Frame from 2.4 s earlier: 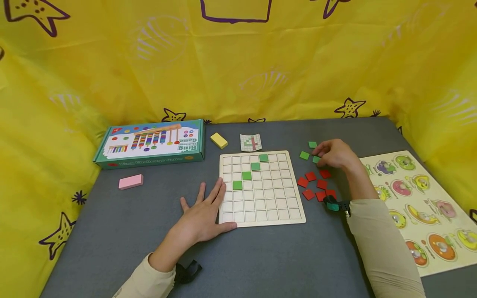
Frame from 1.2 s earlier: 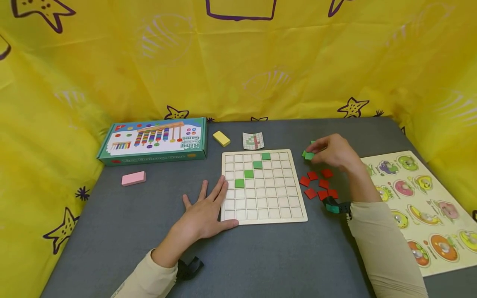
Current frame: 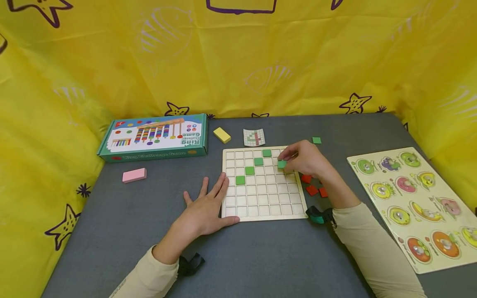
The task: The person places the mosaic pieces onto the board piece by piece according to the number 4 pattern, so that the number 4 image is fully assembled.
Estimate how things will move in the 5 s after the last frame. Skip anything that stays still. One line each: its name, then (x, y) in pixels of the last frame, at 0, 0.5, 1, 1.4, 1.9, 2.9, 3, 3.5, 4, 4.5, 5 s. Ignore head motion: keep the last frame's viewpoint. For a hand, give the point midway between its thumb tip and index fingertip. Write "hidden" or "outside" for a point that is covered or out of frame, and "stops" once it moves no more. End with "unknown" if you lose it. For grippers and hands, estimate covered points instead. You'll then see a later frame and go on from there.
green square mosaic tile: (282, 165) (273, 169) (260, 178) (251, 184) (243, 189) stops
right hand: (280, 166) (273, 172) (258, 182) (249, 188) (242, 191) (241, 192) (241, 192) (257, 171) (280, 153) (296, 145) (306, 149)

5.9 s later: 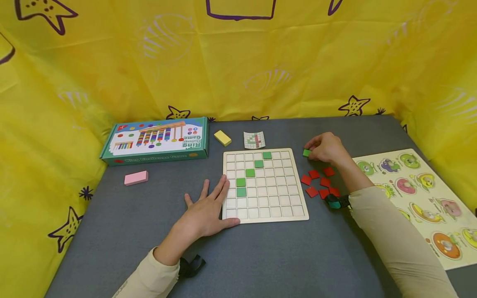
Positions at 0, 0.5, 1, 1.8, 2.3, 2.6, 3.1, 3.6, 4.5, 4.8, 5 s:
bright green square mosaic tile: (306, 153) (302, 154) (293, 157) (273, 169) (260, 180) (255, 185) (252, 190) stops
right hand: (307, 154) (302, 154) (292, 157) (272, 170) (259, 182) (254, 187) (251, 192) (250, 193) (262, 174) (278, 160) (286, 153)

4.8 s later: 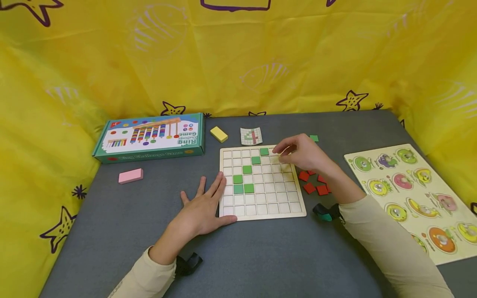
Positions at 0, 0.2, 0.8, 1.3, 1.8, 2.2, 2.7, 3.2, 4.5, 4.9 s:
green square mosaic tile: (314, 138) (314, 138) (314, 138) (314, 138) (314, 138) (314, 138) (314, 140) (310, 142) (287, 159) (278, 166)
right hand: (275, 157) (284, 149) (302, 137) (311, 137) (313, 137) (313, 137) (313, 138) (309, 141) (285, 159) (277, 167)

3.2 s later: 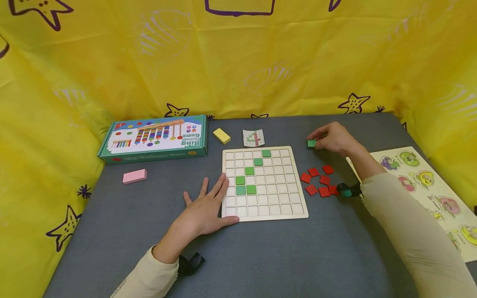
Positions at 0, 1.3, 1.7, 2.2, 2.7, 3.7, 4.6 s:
green square mosaic tile: (312, 143) (289, 160) (280, 167) (271, 175) (264, 182) (261, 188) (261, 188)
right hand: (311, 143) (287, 161) (279, 168) (270, 177) (263, 186) (262, 191) (260, 191)

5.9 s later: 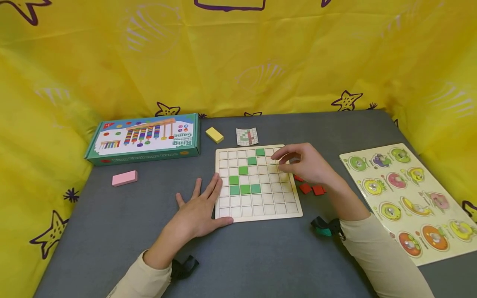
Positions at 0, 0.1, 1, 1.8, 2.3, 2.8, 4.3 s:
red square mosaic tile: (322, 167) (322, 167) (322, 167) (321, 165) (322, 163) (316, 160) (267, 158)
right hand: (274, 164) (279, 161) (319, 165) (318, 167) (319, 164) (315, 161) (266, 160)

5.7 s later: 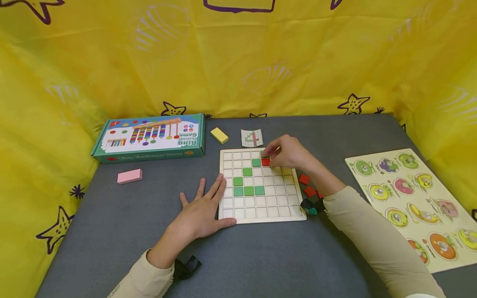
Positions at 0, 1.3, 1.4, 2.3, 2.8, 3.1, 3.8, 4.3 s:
red square mosaic tile: (312, 173) (312, 173) (312, 173) (311, 172) (308, 167) (302, 166) (281, 168) (270, 170)
right hand: (267, 161) (308, 170) (308, 171) (310, 173) (307, 169) (300, 167) (279, 169) (270, 172)

